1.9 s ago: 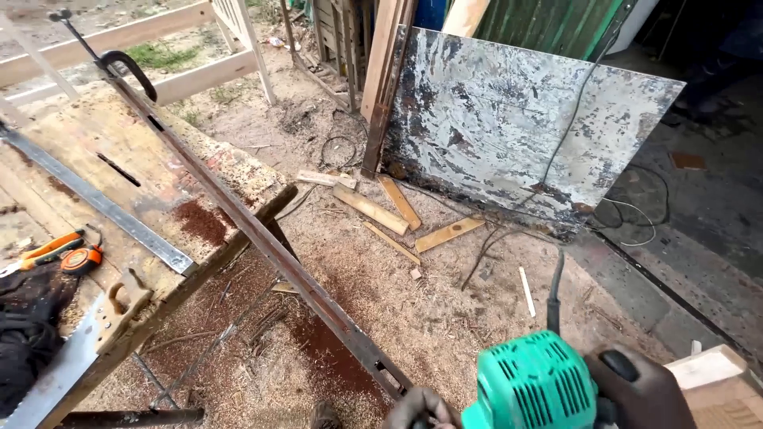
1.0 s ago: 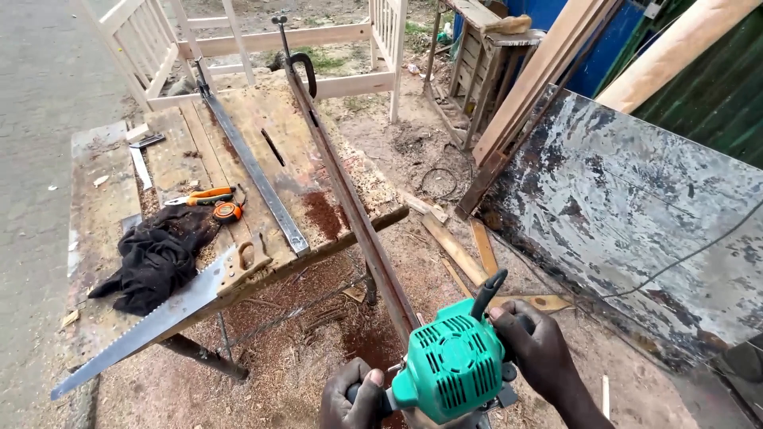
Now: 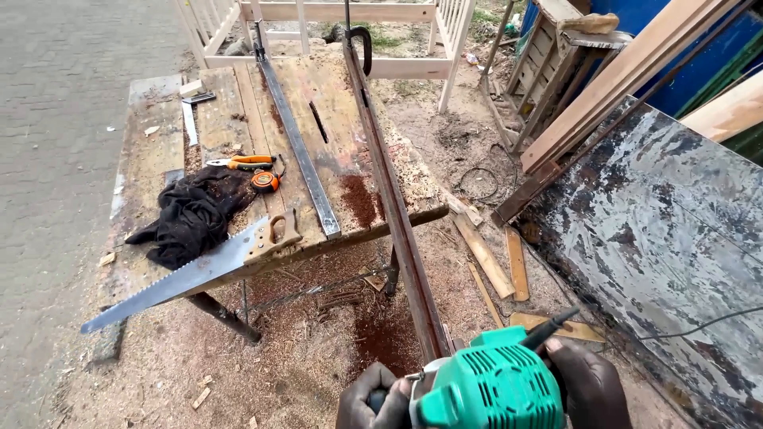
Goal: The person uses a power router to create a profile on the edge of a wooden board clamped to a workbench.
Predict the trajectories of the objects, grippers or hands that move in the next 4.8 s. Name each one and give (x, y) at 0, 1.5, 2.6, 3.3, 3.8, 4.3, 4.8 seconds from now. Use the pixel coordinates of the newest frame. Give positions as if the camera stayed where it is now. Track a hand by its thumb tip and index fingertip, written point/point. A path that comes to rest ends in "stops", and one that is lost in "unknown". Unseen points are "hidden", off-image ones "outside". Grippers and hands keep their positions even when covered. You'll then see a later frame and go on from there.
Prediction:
green power router: (491, 393) outside outside (477, 401) (456, 353) outside outside
left hand: (407, 381)/(394, 405) (404, 420)/outside outside (399, 377)/(398, 396) (383, 329)/(384, 347) outside outside
right hand: (554, 341)/(539, 364) outside outside (541, 357)/(537, 378) (512, 317)/(508, 334) outside (572, 423)/outside

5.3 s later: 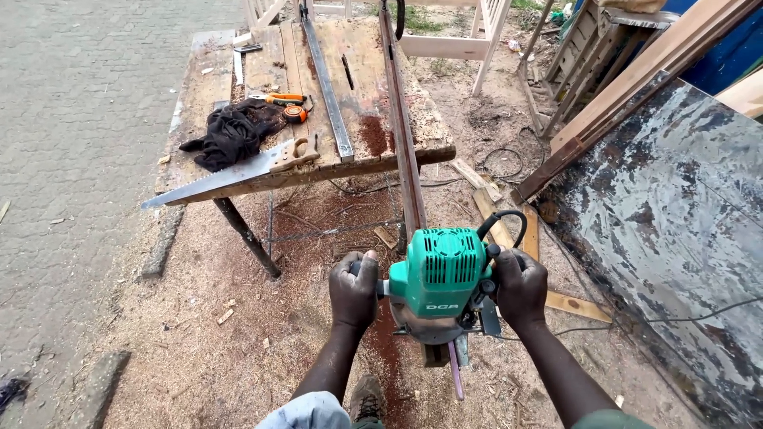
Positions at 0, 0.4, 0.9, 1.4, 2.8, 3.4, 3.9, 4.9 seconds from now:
green power router: (439, 286) (438, 266) (423, 186) (429, 233) (436, 256) (423, 183) (428, 203) (441, 293)
left hand: (373, 252)/(374, 275) (371, 235)/(372, 256) (366, 163)/(369, 182) (365, 201)/(366, 227) (370, 227)/(373, 250) (365, 157)/(366, 181) (362, 174)/(366, 201) (372, 262)/(374, 287)
right hand: (501, 249)/(496, 272) (495, 234)/(488, 255) (469, 162)/(465, 178) (486, 199)/(481, 221) (496, 221)/(490, 245) (472, 160)/(467, 175) (481, 175)/(476, 194) (505, 259)/(499, 278)

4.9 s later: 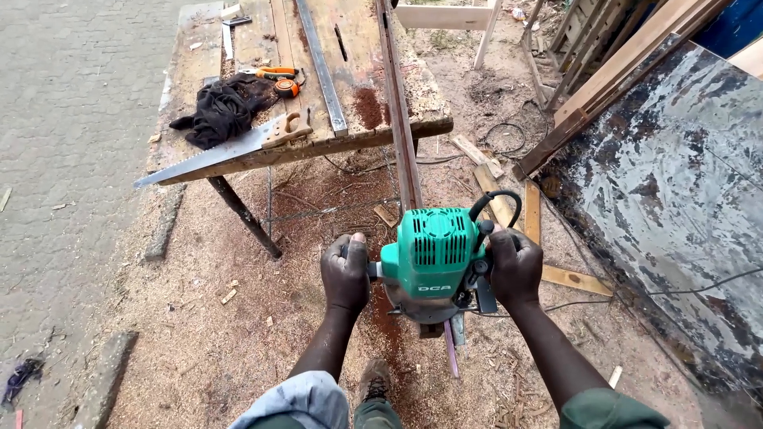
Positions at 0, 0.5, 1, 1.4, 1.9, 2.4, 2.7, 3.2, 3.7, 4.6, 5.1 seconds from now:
green power router: (432, 267) (431, 244) (425, 214) (416, 155) (423, 206) (441, 303) (438, 302) (429, 248) (420, 191) (433, 246) (447, 314)
left hand: (360, 237)/(364, 262) (360, 215)/(366, 241) (358, 189)/(361, 214) (353, 132)/(357, 158) (352, 178)/(358, 206) (354, 268)/(360, 298) (358, 274)/(364, 299) (359, 221)/(363, 244) (354, 167)/(361, 190) (354, 212)/(362, 240) (358, 280)/(365, 307)
right hand: (498, 232)/(492, 251) (495, 209)/(488, 230) (483, 181)/(476, 205) (464, 131)/(459, 150) (483, 174)/(476, 195) (516, 258)/(503, 288) (507, 265)/(497, 285) (492, 213)/(483, 235) (476, 160)/(469, 183) (499, 207)/(490, 231) (526, 268)/(514, 296)

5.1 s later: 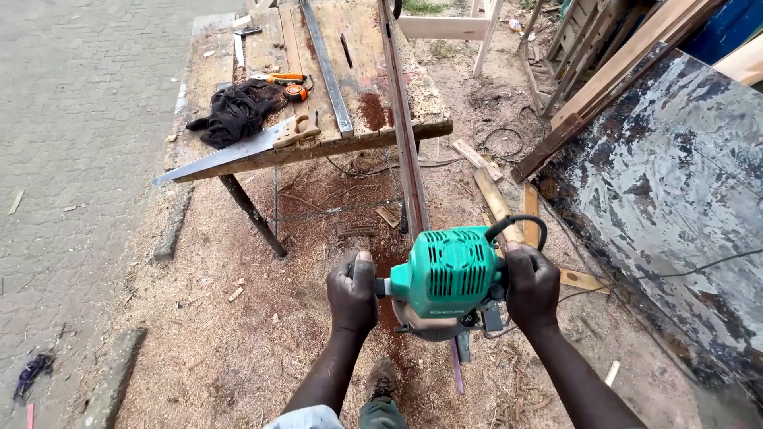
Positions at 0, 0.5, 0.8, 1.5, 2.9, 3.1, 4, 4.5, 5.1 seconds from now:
green power router: (444, 285) (439, 277) (427, 227) (412, 125) (413, 124) (415, 125) (417, 126) (422, 130) (419, 137)
left hand: (365, 253)/(371, 279) (366, 249)/(373, 272) (364, 200)/(369, 224) (359, 106)/(366, 126) (354, 100)/(362, 119) (356, 96)/(360, 121) (354, 98)/(362, 118) (361, 104)/(369, 122) (359, 111)/(366, 125)
right hand: (513, 244)/(504, 270) (502, 239)/(492, 263) (485, 191)/(478, 215) (455, 98)/(452, 117) (457, 97)/(454, 121) (460, 101)/(463, 119) (463, 114)/(463, 125) (468, 118)/(477, 127) (466, 123)/(466, 134)

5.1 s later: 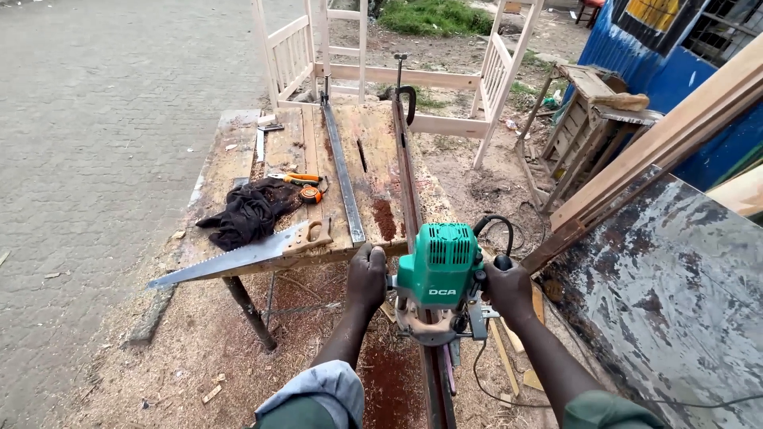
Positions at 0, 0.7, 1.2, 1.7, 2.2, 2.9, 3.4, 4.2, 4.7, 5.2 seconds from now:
left hand: (379, 250)/(385, 262) (387, 255)/(392, 258) (386, 254)/(392, 260) (387, 253)/(391, 260) (386, 253)/(392, 261) (383, 252)/(390, 252) (416, 341)/(413, 325) (401, 325)/(411, 336) (359, 277)/(353, 290) (406, 279)/(395, 285)

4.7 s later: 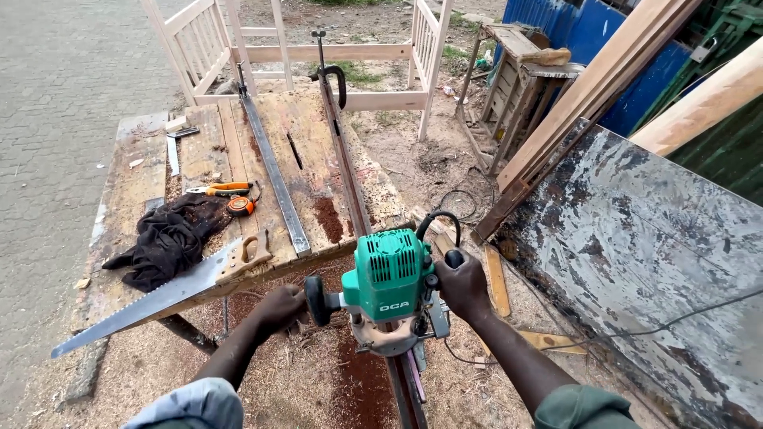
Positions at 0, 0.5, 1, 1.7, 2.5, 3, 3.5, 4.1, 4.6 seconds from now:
left hand: (307, 298)/(304, 313) (361, 284)/(351, 293) (363, 284)/(341, 299) (404, 265)/(405, 264) (408, 265)/(408, 268) (396, 268)/(393, 272) (258, 271)/(284, 282) (327, 278)/(325, 292) (330, 277)/(330, 289)
right hand: (439, 268)/(443, 276) (436, 265)/(442, 275) (432, 261)/(438, 271) (432, 250)/(442, 262) (437, 251)/(440, 261) (440, 260)/(442, 268) (440, 263)/(449, 274) (438, 271)/(441, 279) (440, 272)/(444, 279)

